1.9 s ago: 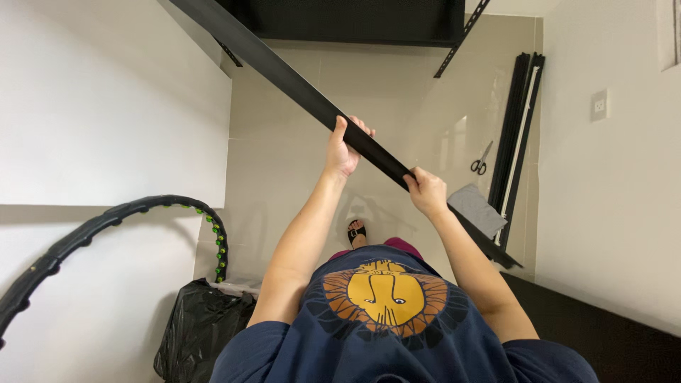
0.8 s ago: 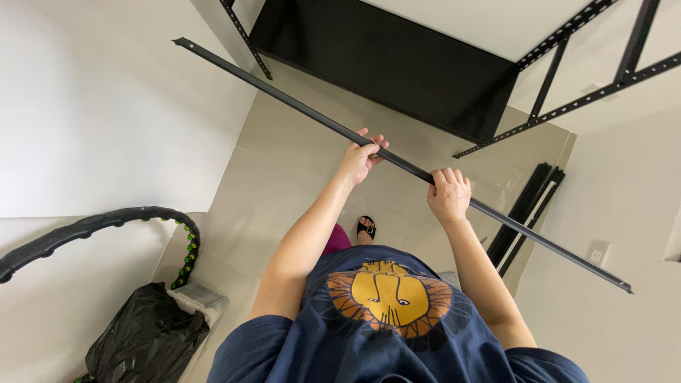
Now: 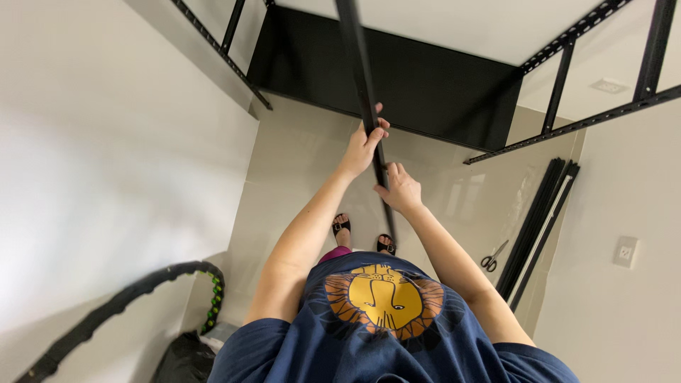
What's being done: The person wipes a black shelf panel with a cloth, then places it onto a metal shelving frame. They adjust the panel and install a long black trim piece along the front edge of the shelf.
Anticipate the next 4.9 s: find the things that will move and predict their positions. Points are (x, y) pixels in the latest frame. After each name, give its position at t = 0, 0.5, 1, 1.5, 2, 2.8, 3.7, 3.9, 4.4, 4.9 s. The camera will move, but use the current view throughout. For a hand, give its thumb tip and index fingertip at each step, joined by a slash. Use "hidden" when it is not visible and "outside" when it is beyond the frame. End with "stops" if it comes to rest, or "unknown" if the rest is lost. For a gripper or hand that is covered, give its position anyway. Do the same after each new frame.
long black metal rail: (373, 133) (433, 133) (469, 168) (477, 137) (454, 121) (389, 89) (379, 86) (380, 88) (383, 78) (395, 47)
left hand: (382, 129)/(379, 107) (408, 156)/(413, 140) (382, 180)/(380, 173) (369, 141)/(370, 144) (340, 81)/(346, 95) (328, 46)/(329, 51) (315, 44)/(318, 51) (315, 42)/(319, 49) (309, 36)/(313, 43) (312, 24)/(317, 32)
right hand: (377, 187)/(389, 168) (404, 146)/(429, 130) (462, 154)/(481, 162) (515, 131)/(512, 145) (510, 116)/(500, 122) (454, 112)/(446, 110) (444, 107)/(435, 106) (441, 112)/(433, 112) (437, 87)/(436, 93) (443, 41)/(456, 57)

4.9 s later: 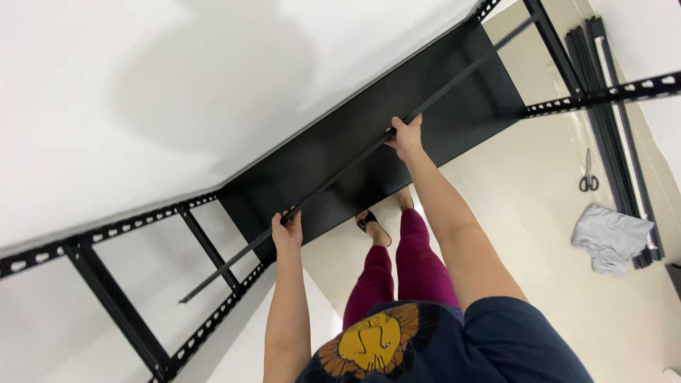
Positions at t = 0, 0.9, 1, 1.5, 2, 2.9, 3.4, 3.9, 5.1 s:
long black metal rail: (356, 161) (349, 126) (349, 127) (340, 132) (327, 140) (323, 124) (324, 122) (319, 121) (319, 106)
left hand: (275, 214)/(284, 212) (273, 183)/(281, 180) (272, 183)/(279, 180) (276, 177)/(282, 172) (283, 158)/(287, 164) (282, 137)/(287, 146) (286, 136)/(292, 136) (279, 142)/(282, 140) (299, 165)/(294, 154)
right hand: (395, 118)/(416, 109) (384, 81)/(405, 70) (383, 81)/(403, 70) (384, 79)/(399, 77) (399, 70)/(394, 75) (399, 66)/(398, 63) (395, 70)/(395, 66) (363, 101)/(364, 99) (281, 123)/(269, 128)

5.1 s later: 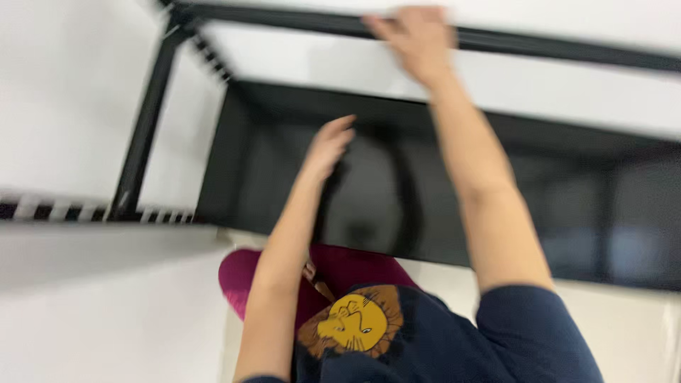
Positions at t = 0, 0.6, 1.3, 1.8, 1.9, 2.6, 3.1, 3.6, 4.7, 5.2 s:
long black metal rail: (468, 39) (441, 31) (432, 30) (448, 33) (461, 29) (445, 31) (439, 33) stops
left hand: (350, 129)/(351, 113) (322, 126)/(327, 115) (313, 124)/(318, 116) (316, 112)/(320, 101) (320, 104)/(325, 93) (349, 93)/(356, 82) stops
right hand: (386, 33)/(368, 21) (371, 29)/(331, 16) (372, 26)/(330, 16) (368, 32)/(334, 20) (368, 31)/(334, 19) (368, 31)/(330, 18) stops

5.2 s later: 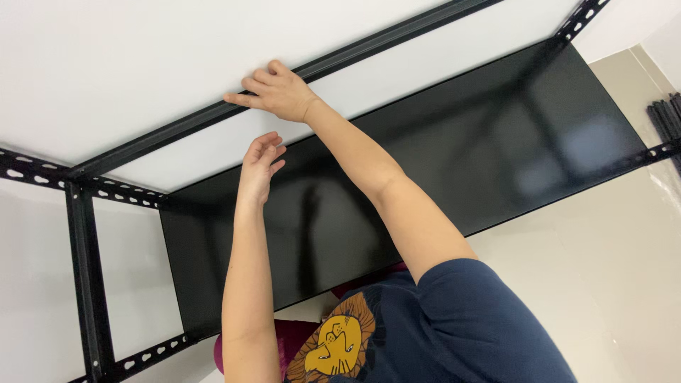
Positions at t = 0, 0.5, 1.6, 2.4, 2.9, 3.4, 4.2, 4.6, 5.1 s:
long black metal rail: (317, 69) (295, 78) (294, 81) (297, 83) (298, 83) (297, 83) (297, 84) (306, 70) (308, 82)
left hand: (272, 144)/(276, 134) (252, 179)/(252, 170) (183, 196)/(156, 191) (205, 214)/(188, 209) (175, 191)/(136, 183) (191, 206)/(163, 197) (203, 219)/(184, 214) (196, 209)/(177, 198) (165, 182)/(134, 168)
right hand: (262, 91)/(223, 95) (267, 96)/(242, 95) (283, 100)/(249, 97) (283, 100)/(248, 97) (282, 101)/(247, 97) (285, 102)/(252, 98) (284, 102)/(252, 97) (261, 98)/(239, 98) (262, 96)/(223, 103)

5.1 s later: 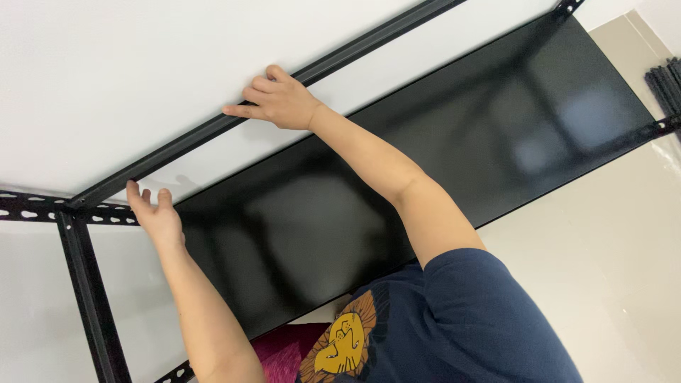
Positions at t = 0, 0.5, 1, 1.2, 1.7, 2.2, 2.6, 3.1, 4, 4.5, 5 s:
long black metal rail: (306, 77) (315, 71) (309, 69) (308, 71) (314, 62) (310, 61) (308, 62) (310, 59) (304, 64) stops
left hand: (164, 193)/(129, 181) (153, 183)/(127, 182) (139, 175)/(118, 170) (138, 177)/(117, 172) (137, 175)/(112, 169) (119, 181)/(94, 178) (115, 183)/(91, 176) (113, 180)/(90, 175) (161, 205)/(127, 199) (148, 206)/(108, 184) (168, 214)/(132, 194)
right hand: (260, 95)/(220, 107) (262, 98)/(238, 103) (275, 97)/(238, 96) (275, 96)/(237, 96) (268, 94)/(235, 93) (255, 86)/(220, 91) (254, 84)/(220, 91) (250, 84)/(218, 88) (273, 89)/(232, 90) stops

